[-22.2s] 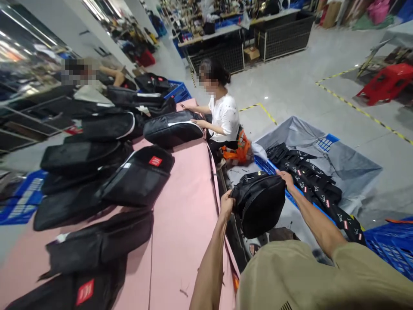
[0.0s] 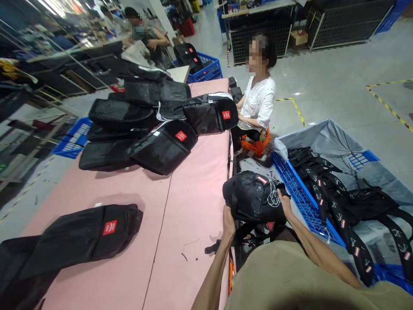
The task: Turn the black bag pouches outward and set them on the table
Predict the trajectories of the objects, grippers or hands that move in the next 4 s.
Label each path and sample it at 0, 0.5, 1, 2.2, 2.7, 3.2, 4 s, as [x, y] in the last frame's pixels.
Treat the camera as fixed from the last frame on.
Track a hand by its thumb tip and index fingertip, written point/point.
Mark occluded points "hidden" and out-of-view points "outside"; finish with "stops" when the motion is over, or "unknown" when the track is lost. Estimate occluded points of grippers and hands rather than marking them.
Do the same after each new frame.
black backpack pouch with white Success print: [255, 198] [276, 206] [270, 207] hidden hidden [349, 134] [356, 189]
left hand: [230, 203]/[234, 201] [254, 212]/[249, 197] [256, 218]/[252, 204] unknown

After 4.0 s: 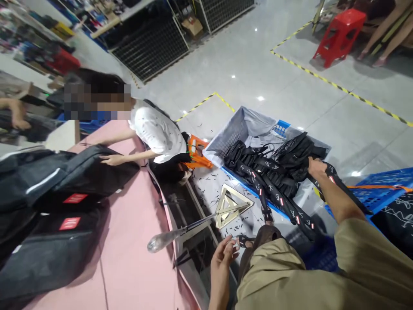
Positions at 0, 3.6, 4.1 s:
left hand: [231, 242]/[231, 236] outside [216, 305]/[209, 284]
right hand: [310, 166]/[309, 161] [212, 303]/[225, 291] unknown

